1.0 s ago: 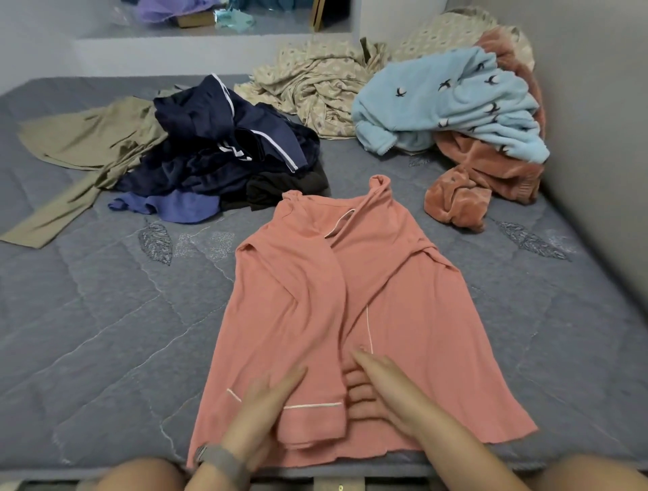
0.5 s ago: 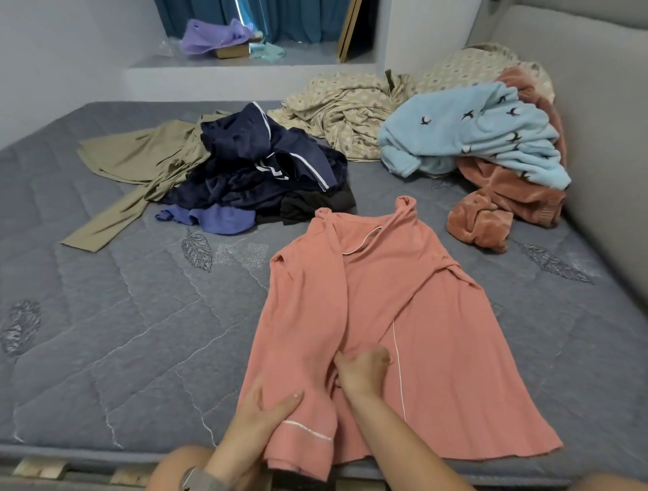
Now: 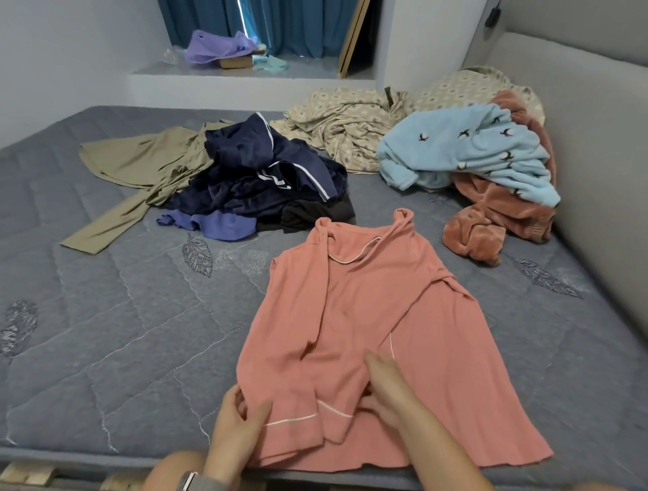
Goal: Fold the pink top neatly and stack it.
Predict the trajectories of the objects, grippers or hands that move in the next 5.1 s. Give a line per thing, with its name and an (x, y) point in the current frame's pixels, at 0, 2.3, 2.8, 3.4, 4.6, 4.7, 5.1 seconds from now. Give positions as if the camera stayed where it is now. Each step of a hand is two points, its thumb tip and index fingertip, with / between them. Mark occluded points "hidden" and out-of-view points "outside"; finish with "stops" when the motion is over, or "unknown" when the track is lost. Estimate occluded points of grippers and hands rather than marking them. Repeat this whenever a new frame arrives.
pink top with white lettering: (375, 339) (376, 338) (369, 347) (376, 346) (389, 286) (394, 307) (385, 376)
left hand: (273, 404)/(254, 382) (420, 408)/(430, 390) (322, 401)/(327, 391) (317, 329)/(323, 317) (309, 230)/(312, 224) (291, 258)/(289, 260) (266, 399)/(274, 378)
right hand: (359, 354)/(351, 352) (422, 317)/(424, 294) (429, 380)/(484, 347) (459, 354)/(474, 337) (471, 234)/(464, 227) (487, 272)/(483, 264) (506, 415)/(497, 385)

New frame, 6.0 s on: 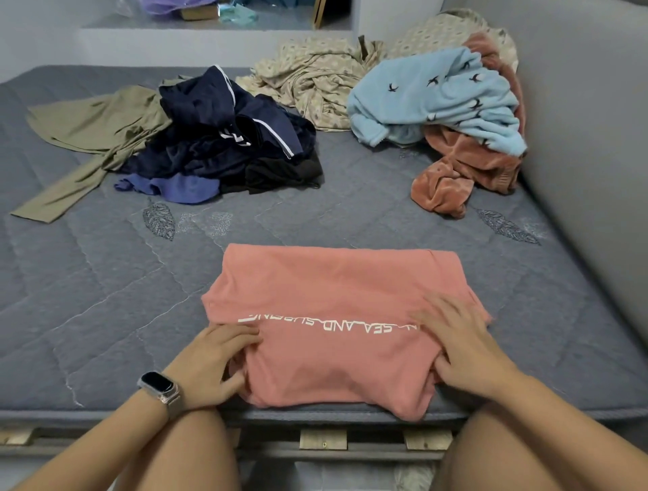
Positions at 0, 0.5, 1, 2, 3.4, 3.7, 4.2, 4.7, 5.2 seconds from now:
pink top with white lettering: (342, 326) (342, 304) (343, 307) (335, 309) (354, 309) (354, 303) (350, 306) (352, 308) (274, 285)
left hand: (241, 371)/(261, 342) (245, 313)/(237, 301) (237, 382)/(243, 370) (339, 339)/(341, 341) (304, 280)/(286, 306) (297, 263)/(279, 240) (336, 301)/(294, 278) (316, 283)/(321, 296) (197, 254)/(209, 269)
right hand: (446, 361)/(410, 325) (424, 302)/(431, 299) (445, 384)/(446, 391) (330, 257)/(344, 227) (389, 273)/(403, 279) (403, 251)/(419, 229) (358, 303)/(372, 276) (387, 285)/(384, 294) (308, 233)/(310, 235)

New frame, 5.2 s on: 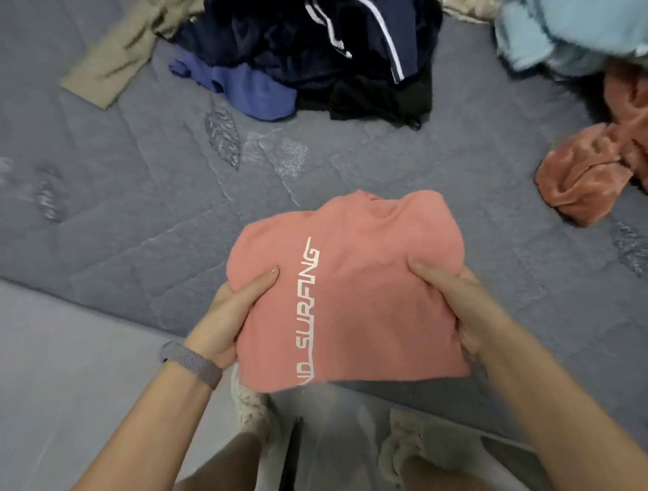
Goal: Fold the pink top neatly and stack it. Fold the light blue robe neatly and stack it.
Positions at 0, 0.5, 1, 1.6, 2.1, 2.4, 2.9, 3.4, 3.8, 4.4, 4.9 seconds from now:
pink top with white lettering: (349, 294) outside outside outside outside outside outside outside stops

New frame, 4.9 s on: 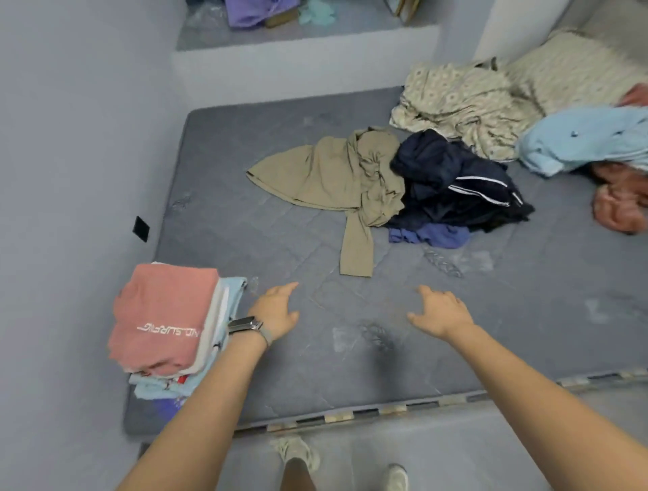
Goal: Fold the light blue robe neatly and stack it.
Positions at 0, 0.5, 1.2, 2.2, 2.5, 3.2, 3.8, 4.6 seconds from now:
light blue fleece robe: (587, 137) (587, 137) (587, 137) (587, 137) (587, 137) (599, 157) (626, 220) outside
left hand: (296, 312)/(293, 282) (561, 336)/(548, 294) (600, 238)/(587, 219) (633, 204)/(612, 196) (622, 199)/(607, 195) (607, 205)/(594, 202) outside/(642, 210) outside
right hand: (407, 313)/(417, 287) outside outside outside outside (626, 147)/(627, 157) outside outside

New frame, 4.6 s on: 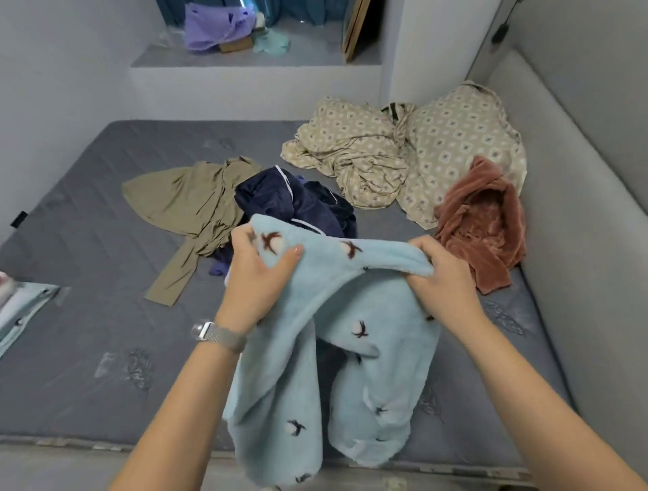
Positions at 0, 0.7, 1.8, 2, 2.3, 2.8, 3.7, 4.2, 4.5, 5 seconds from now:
light blue fleece robe: (334, 329) (356, 360) (396, 388) (397, 394) (416, 401) (393, 466) (379, 404) (363, 305) (355, 318) (348, 337)
left hand: (301, 246)/(270, 231) (333, 387)/(317, 348) (352, 424)/(338, 389) (357, 462)/(335, 403) (333, 405)/(340, 396) outside/(391, 450) (289, 368)/(271, 394) (311, 246)/(299, 246) (316, 278)/(301, 258) (324, 318)/(313, 303)
right hand: (405, 265)/(401, 258) (361, 379)/(374, 351) (457, 372)/(442, 358) (502, 418)/(468, 399) (463, 416)/(453, 416) (448, 470)/outside (476, 404)/(497, 404) (416, 256)/(418, 244) (392, 285)/(398, 272) (385, 326)/(391, 317)

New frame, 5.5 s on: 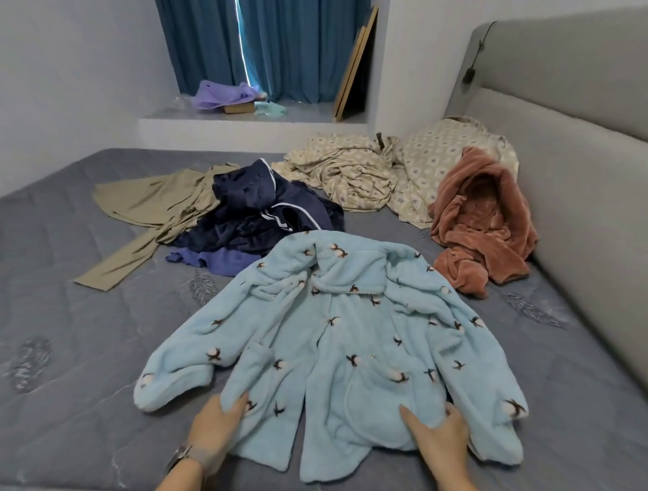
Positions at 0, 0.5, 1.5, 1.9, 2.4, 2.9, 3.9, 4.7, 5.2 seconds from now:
light blue fleece robe: (339, 344) (343, 364) (354, 384) (354, 391) (345, 392) (340, 397) (349, 372) (348, 388) (355, 399)
left hand: (250, 391)/(245, 405) (238, 388)/(256, 393) outside/(295, 409) (245, 463)/(261, 436) outside/(285, 481) outside (363, 422)/(360, 412) (269, 442)/(239, 460) (266, 478)/(228, 452)
right hand: (387, 408)/(423, 414) (530, 395)/(490, 368) (449, 480)/(450, 419) (498, 482)/outside outside/(410, 490) outside (464, 396)/(454, 361) outside/(464, 441) outside/(435, 483)

